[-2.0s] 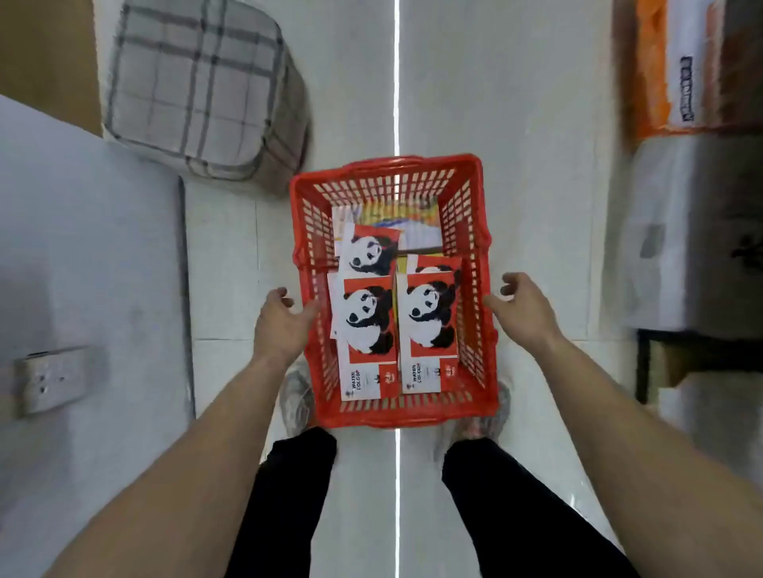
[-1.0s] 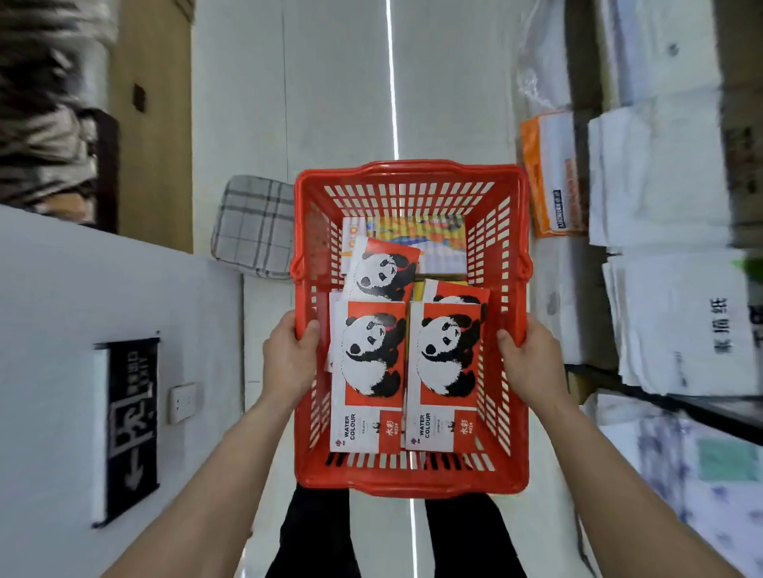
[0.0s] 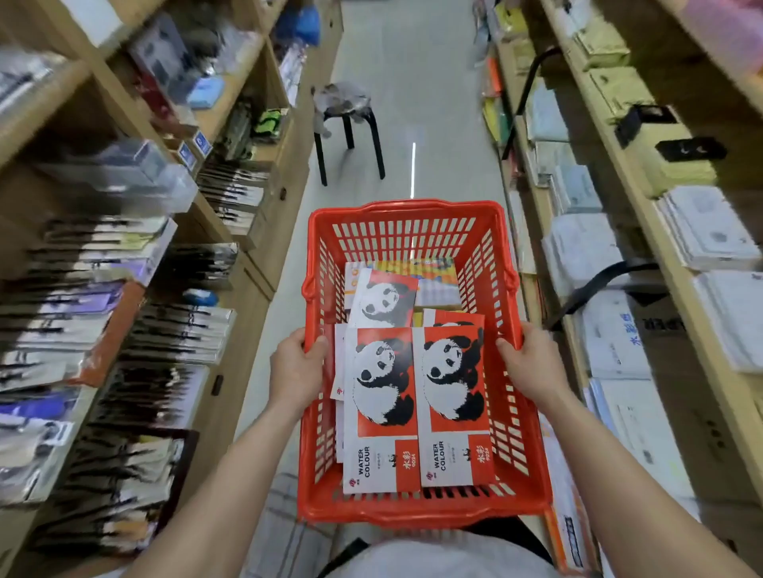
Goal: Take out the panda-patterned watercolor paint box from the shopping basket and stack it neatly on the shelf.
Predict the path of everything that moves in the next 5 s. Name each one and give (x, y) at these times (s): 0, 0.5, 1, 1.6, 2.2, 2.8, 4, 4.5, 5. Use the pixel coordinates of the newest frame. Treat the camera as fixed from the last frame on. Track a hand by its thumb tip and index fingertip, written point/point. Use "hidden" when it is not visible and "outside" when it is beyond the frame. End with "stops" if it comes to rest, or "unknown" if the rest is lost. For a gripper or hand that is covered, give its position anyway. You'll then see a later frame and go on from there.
red plastic shopping basket: (417, 361) (391, 128) (357, 27) (338, 6) (329, 30) (325, 6) stops
pair of panda watercolor boxes: (381, 393) (381, 393) (381, 393) (381, 393) (381, 393) (319, 27) outside (304, 11) (302, 6)
pair of panda watercolor boxes: (453, 402) (453, 402) (453, 402) (453, 402) (453, 402) (351, 70) (354, 76) (348, 74) (342, 71)
left hand: (321, 335)/(329, 340) (323, 130)/(330, 131) (309, 36)/(313, 35) (304, 21)/(305, 22) (304, 47)/(306, 47) (325, 51)/(309, 52) (314, 15)/(303, 27) (302, 36)/(294, 42) (302, 27)/(294, 42)
right hand: (500, 338)/(496, 331) (446, 118)/(444, 119) (404, 33)/(402, 37) (373, 17)/(373, 21) (361, 41)/(362, 45) (330, 39)/(334, 43) (343, 52)/(355, 58) (332, 47)/(351, 57) (329, 47)/(347, 48)

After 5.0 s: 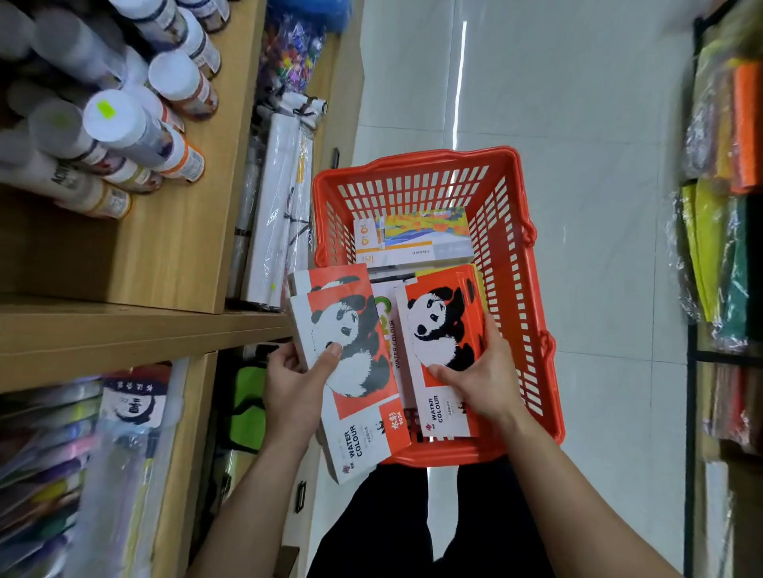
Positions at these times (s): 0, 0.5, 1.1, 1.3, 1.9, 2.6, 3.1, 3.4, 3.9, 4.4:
pair of panda watercolor boxes: (349, 369) (348, 400) hidden hidden hidden hidden hidden hidden hidden hidden
pair of panda watercolor boxes: (444, 349) (499, 356) hidden hidden hidden hidden hidden hidden hidden hidden
left hand: (339, 348)/(310, 347) (329, 397)/(299, 380) unknown
right hand: (425, 370)/(472, 311) (490, 399)/(529, 309) unknown

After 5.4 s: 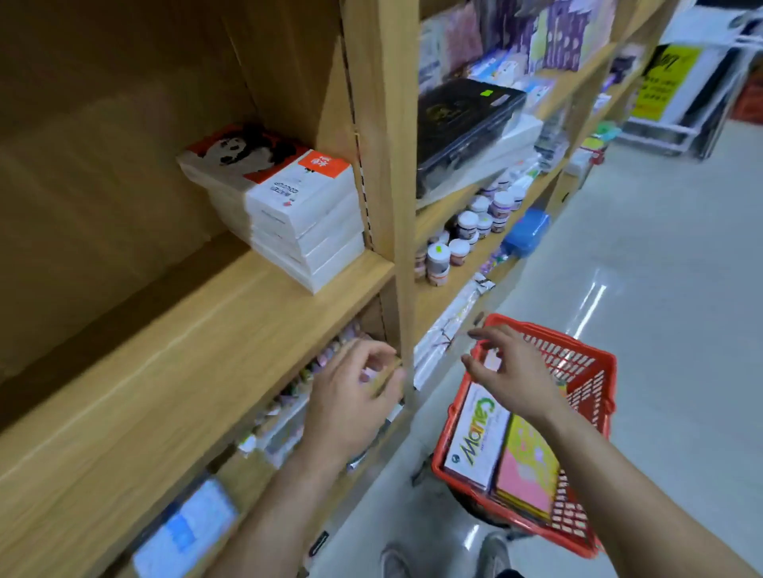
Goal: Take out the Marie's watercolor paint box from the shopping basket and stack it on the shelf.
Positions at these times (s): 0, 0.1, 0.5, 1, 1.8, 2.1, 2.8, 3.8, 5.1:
red plastic shopping basket: (531, 429) (531, 429) (531, 429) (531, 419) (530, 409) (533, 406) (532, 411) stops
white Marie's watercolor boxes: (479, 431) (479, 431) (479, 431) (476, 440) (482, 438) (489, 438) (516, 442) (570, 470) (552, 467)
dark blue paint boxes: hidden hidden hidden hidden (498, 378) (498, 378) (498, 378) (481, 453) (500, 431)
left hand: (397, 370)/(393, 358) (442, 398)/(437, 389) (477, 401)/(463, 382) (465, 393)/(465, 383) (463, 394)/(468, 385) (462, 391)/(469, 388) (465, 393)/(465, 397) (491, 436)/(482, 415) (502, 415)/(499, 407)
right hand: (465, 359)/(468, 338) (522, 385)/(526, 373) (532, 432)/(538, 423) (482, 398)/(497, 407) (495, 408)/(496, 395) (498, 416)/(514, 396) (517, 430)/(543, 419) (569, 463)/(600, 456) (554, 461)/(569, 433)

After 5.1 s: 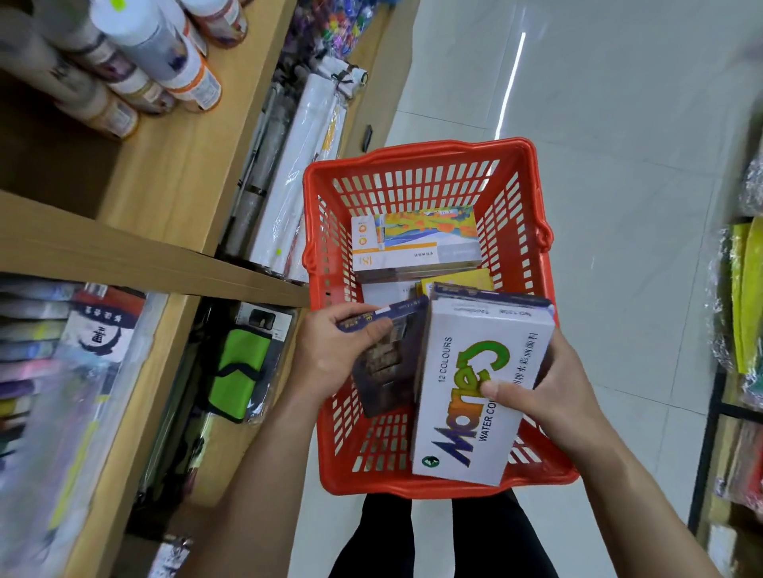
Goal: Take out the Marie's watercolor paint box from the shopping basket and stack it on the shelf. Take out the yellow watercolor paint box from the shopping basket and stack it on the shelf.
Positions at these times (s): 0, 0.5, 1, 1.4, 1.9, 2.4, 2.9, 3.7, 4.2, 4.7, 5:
white Marie's watercolor boxes: (480, 387) (461, 378) (444, 374) (426, 373) (369, 444) hidden hidden hidden hidden hidden hidden
dark blue paint boxes: (389, 355) (386, 367) (387, 375) (373, 328) (261, 398) outside hidden hidden hidden hidden hidden
yellow and pink paint boxes: (459, 281) (459, 281) (459, 281) (459, 281) (459, 281) (459, 281) (459, 281) (459, 281) (459, 281) (459, 281) (459, 335)
left hand: (389, 320)/(378, 312) (399, 315)/(379, 299) (425, 328)/(387, 287) (418, 352)/(387, 310) (324, 392)/(288, 303) unknown
right hand: (480, 388)/(499, 321) (468, 371)/(466, 324) (447, 353)/(447, 314) (429, 344)/(439, 305) (374, 361)/(389, 233) unknown

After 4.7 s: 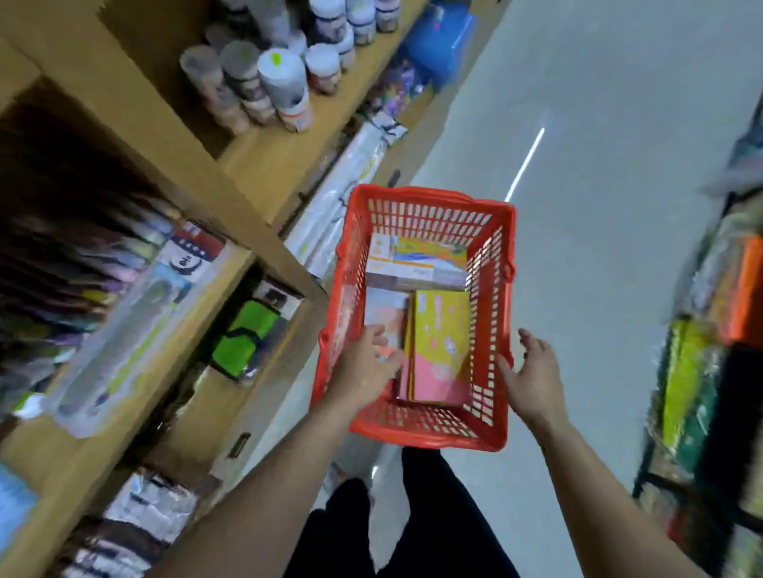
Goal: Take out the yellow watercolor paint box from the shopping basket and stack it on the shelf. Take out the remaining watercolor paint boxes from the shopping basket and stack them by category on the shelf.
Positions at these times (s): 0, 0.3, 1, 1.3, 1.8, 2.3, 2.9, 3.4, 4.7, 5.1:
yellow and pink paint boxes: (439, 347) (441, 345) (444, 341) (418, 331) (338, 311) hidden hidden hidden hidden hidden
left hand: (399, 356)/(383, 335) (437, 351)/(407, 333) (440, 349)/(417, 310) (413, 340)/(384, 294) (333, 320)/(282, 245) unknown
right hand: (496, 360)/(519, 339) (488, 353)/(500, 324) (484, 352)/(499, 322) (483, 358)/(511, 335) (360, 321)/(380, 260) outside unknown

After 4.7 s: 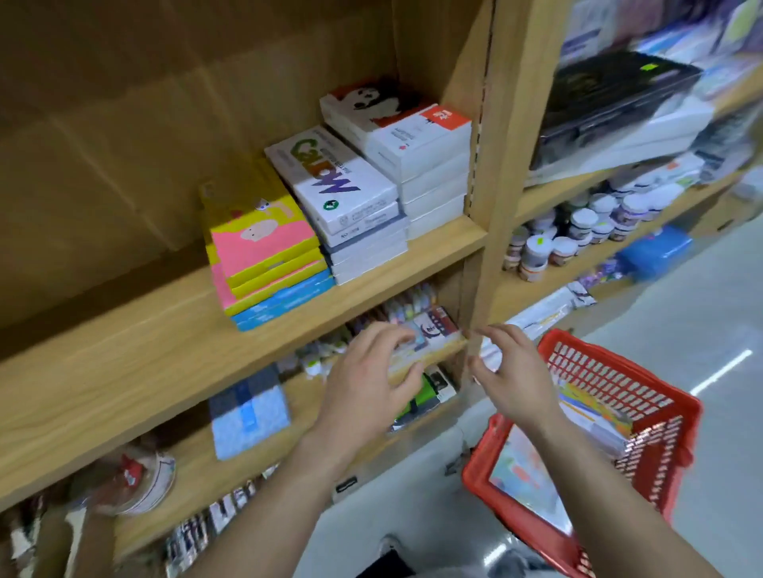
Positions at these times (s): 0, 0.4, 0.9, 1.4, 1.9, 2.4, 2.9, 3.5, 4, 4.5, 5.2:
white Dmast boxes with colorful landscape: (590, 417) (590, 417) (590, 417) (585, 404) (585, 408) (553, 454) (545, 437) (573, 469) (588, 482) (588, 482) (576, 483)
flat pastel-patterned paint box: (528, 479) (528, 479) (528, 479) (528, 479) (528, 479) (528, 479) (528, 479) (528, 479) (535, 454) (515, 462) (553, 433)
left hand: (419, 360)/(413, 339) (539, 423)/(526, 402) (531, 398)/(530, 358) (523, 403)/(529, 362) (525, 403)/(530, 362) (532, 400)/(528, 361) (531, 402)/(529, 361) (533, 398)/(535, 369) (543, 436)/(548, 413) (549, 454)/(546, 446) (554, 448)/(556, 427)
right hand: (469, 357)/(477, 334) (628, 473)/(642, 468) (583, 448)/(596, 455) (603, 413)/(623, 444) (585, 415)/(624, 446) (555, 456)/(589, 456) (536, 435)/(587, 440) (564, 471)/(611, 473) (575, 487)/(633, 494) (576, 487)/(633, 495) (566, 488)/(619, 490)

